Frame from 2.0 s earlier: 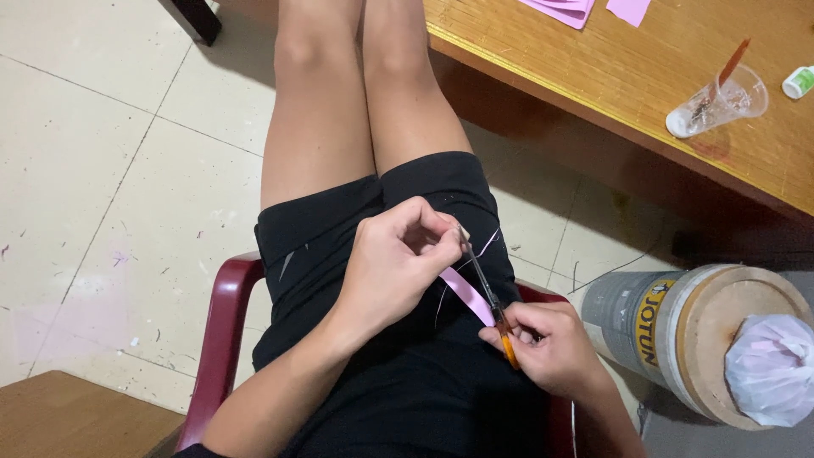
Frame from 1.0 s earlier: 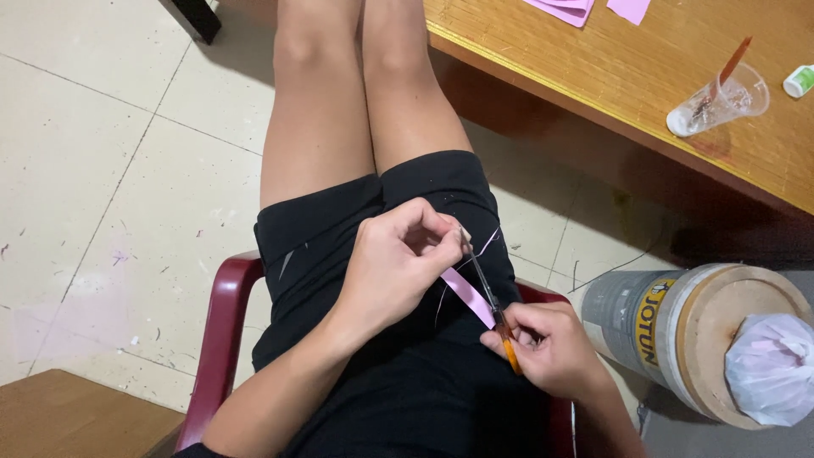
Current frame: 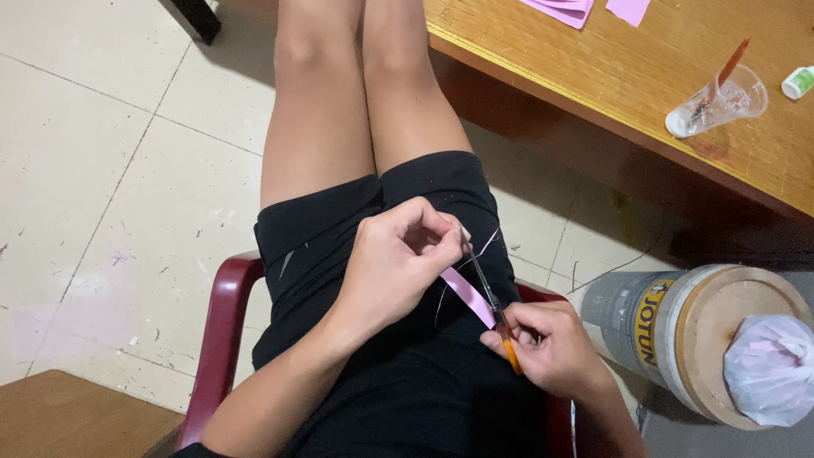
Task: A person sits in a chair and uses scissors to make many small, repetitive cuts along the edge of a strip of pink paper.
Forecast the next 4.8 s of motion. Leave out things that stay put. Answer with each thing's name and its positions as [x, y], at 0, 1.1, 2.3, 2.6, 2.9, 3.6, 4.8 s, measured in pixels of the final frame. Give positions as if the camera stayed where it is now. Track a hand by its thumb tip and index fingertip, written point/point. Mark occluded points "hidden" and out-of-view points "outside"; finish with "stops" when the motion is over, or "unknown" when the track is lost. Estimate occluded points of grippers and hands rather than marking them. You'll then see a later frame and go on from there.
orange-handled scissors: [497, 310] [500, 310] [582, 274] [589, 273] [588, 272] [586, 281] [584, 280]
thin pink paper sliver: [459, 226] [464, 226] [514, 293] [518, 294] [517, 292] [514, 297] [517, 301]
left hand: [461, 234]/[455, 246] [464, 234]/[462, 245] [510, 296]/[515, 300] [512, 297]/[520, 297] [512, 297]/[517, 298] [507, 300]/[514, 300] [507, 305]/[518, 302]
right hand: [482, 338]/[524, 345] [484, 338]/[518, 345] [519, 295]/[520, 294] [525, 294]/[522, 293] [525, 295]/[521, 289] [519, 299]/[520, 297] [519, 301]/[523, 290]

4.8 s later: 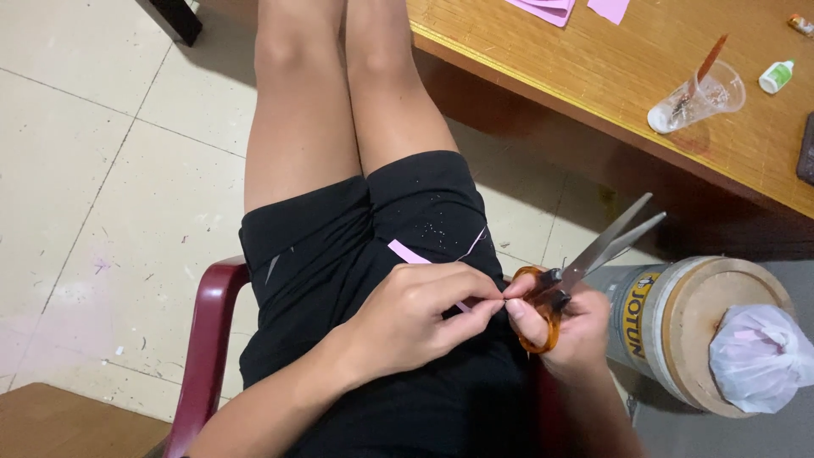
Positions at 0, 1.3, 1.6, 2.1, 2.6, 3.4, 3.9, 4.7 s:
orange-handled scissors: [568, 276] [566, 279] [566, 281] [577, 282] [588, 279] [505, 276] [491, 269] [488, 293]
thin pink paper sliver: [504, 299] [504, 304] [505, 304] [508, 304] [511, 304] [447, 217] [458, 225] [456, 229]
left hand: [492, 303]/[504, 300] [497, 304]/[488, 309] [498, 307]/[488, 311] [498, 306]/[497, 305] [496, 308]/[493, 309] [431, 223]/[437, 223] [443, 229]/[445, 234] [437, 233]/[435, 239]
right hand: [506, 298]/[509, 287] [510, 305]/[512, 302] [509, 305]/[514, 306] [517, 308]/[519, 306] [525, 305]/[526, 304] [474, 319]/[473, 308] [470, 303]/[460, 298] [465, 326]/[465, 332]

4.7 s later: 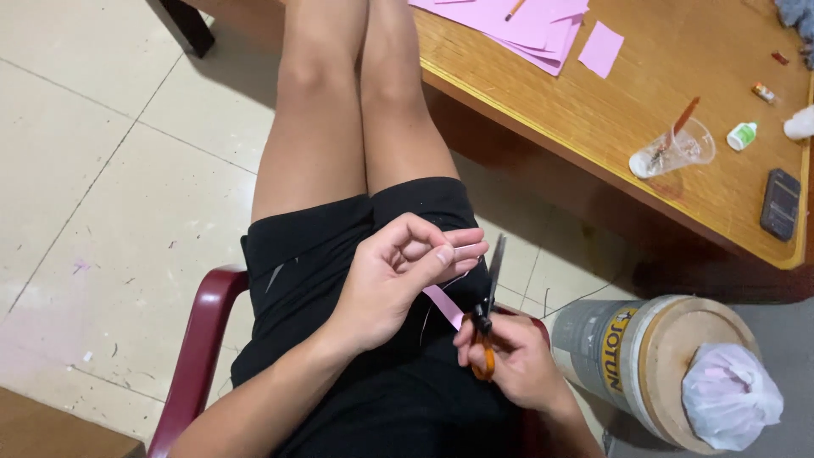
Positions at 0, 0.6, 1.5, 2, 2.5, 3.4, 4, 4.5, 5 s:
orange-handled scissors: [486, 313] [476, 323] stops
right hand: [462, 343]/[461, 349] [463, 364]/[462, 366] [462, 356]/[471, 373] [461, 361]/[471, 373] [461, 357]/[479, 377] [466, 365]/[472, 373] [464, 364]/[476, 377] [465, 359]/[480, 377] [464, 357]/[479, 375]

